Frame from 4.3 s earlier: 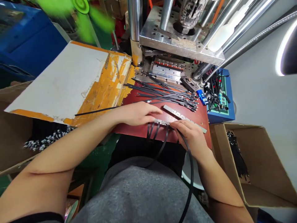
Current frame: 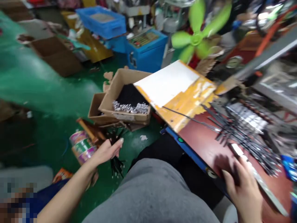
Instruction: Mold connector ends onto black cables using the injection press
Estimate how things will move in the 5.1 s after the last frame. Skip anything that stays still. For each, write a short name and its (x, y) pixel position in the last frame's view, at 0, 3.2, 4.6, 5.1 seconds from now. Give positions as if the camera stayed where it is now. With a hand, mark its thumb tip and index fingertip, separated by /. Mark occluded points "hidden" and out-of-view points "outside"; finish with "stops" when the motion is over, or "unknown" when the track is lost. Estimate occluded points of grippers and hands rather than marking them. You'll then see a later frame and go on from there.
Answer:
bundle of black cables with white connectors: (115, 152) (193, 92) stops
left hand: (124, 142)/(119, 151) (173, 135)/(172, 136) unknown
right hand: (224, 171)/(238, 160) (237, 193)/(223, 192) (193, 104)/(196, 105) (282, 171)/(276, 172)

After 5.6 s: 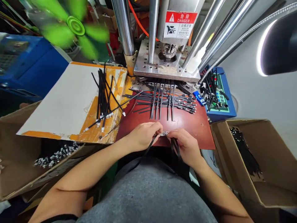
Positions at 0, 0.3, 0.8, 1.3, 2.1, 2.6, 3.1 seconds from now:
slotted metal fixture bar: (165, 133) (167, 128) (156, 133) (158, 133) (162, 133) (156, 134) (157, 134)
single black cable with white connector: hidden hidden hidden hidden hidden (101, 121) (129, 143)
single black cable with white connector: hidden hidden (110, 132) (100, 150) (150, 150) (150, 146) (150, 146)
left hand: (159, 134)/(160, 134) (158, 133)/(165, 130) (111, 136)/(112, 130) (111, 122)/(117, 121) (148, 134)/(154, 131) (87, 129)/(92, 125) (138, 133)/(140, 134)
right hand: (177, 138)/(169, 139) (173, 134)/(170, 133) (176, 137)/(166, 136) (178, 137)/(172, 137) (180, 135)/(176, 136) (177, 137)/(174, 134) (177, 137)/(175, 130)

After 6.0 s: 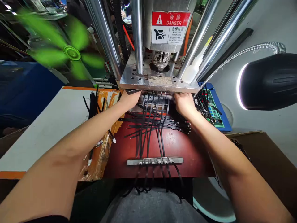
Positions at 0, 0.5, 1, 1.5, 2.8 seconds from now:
slotted metal fixture bar: (166, 108) (183, 136) (181, 143) (182, 146) (180, 149)
set of black cables: (162, 132) (177, 158) (174, 157) (178, 164) (178, 132)

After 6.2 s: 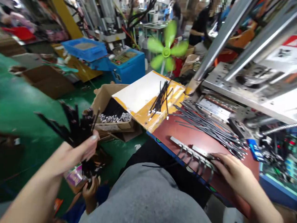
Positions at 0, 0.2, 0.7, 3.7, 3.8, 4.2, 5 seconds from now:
slotted metal fixture bar: (208, 155) (219, 161) (223, 154) stops
thick bundle of black cables with white connectors: (83, 141) (96, 95) (161, 96) hidden hidden (160, 98) (160, 98)
left hand: (97, 136)/(94, 145) (119, 92)/(112, 103) (171, 90)/(169, 85) unknown
right hand: (216, 162)/(213, 157) (213, 162)/(211, 155) (218, 172)/(219, 162) unknown

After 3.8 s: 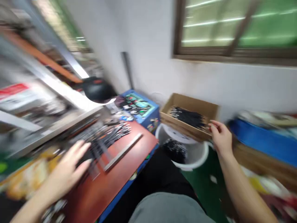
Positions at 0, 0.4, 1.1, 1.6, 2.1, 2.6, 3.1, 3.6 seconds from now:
slotted metal fixture bar: (124, 152) (124, 152) (124, 152) (124, 154) (113, 185) stops
right hand: (213, 128)/(212, 126) (152, 163)/(153, 165) (151, 159)/(156, 161) (137, 149)/(134, 144) (118, 177)/(117, 172) outside/(52, 221) (119, 158)/(120, 159) (123, 165)/(120, 170)

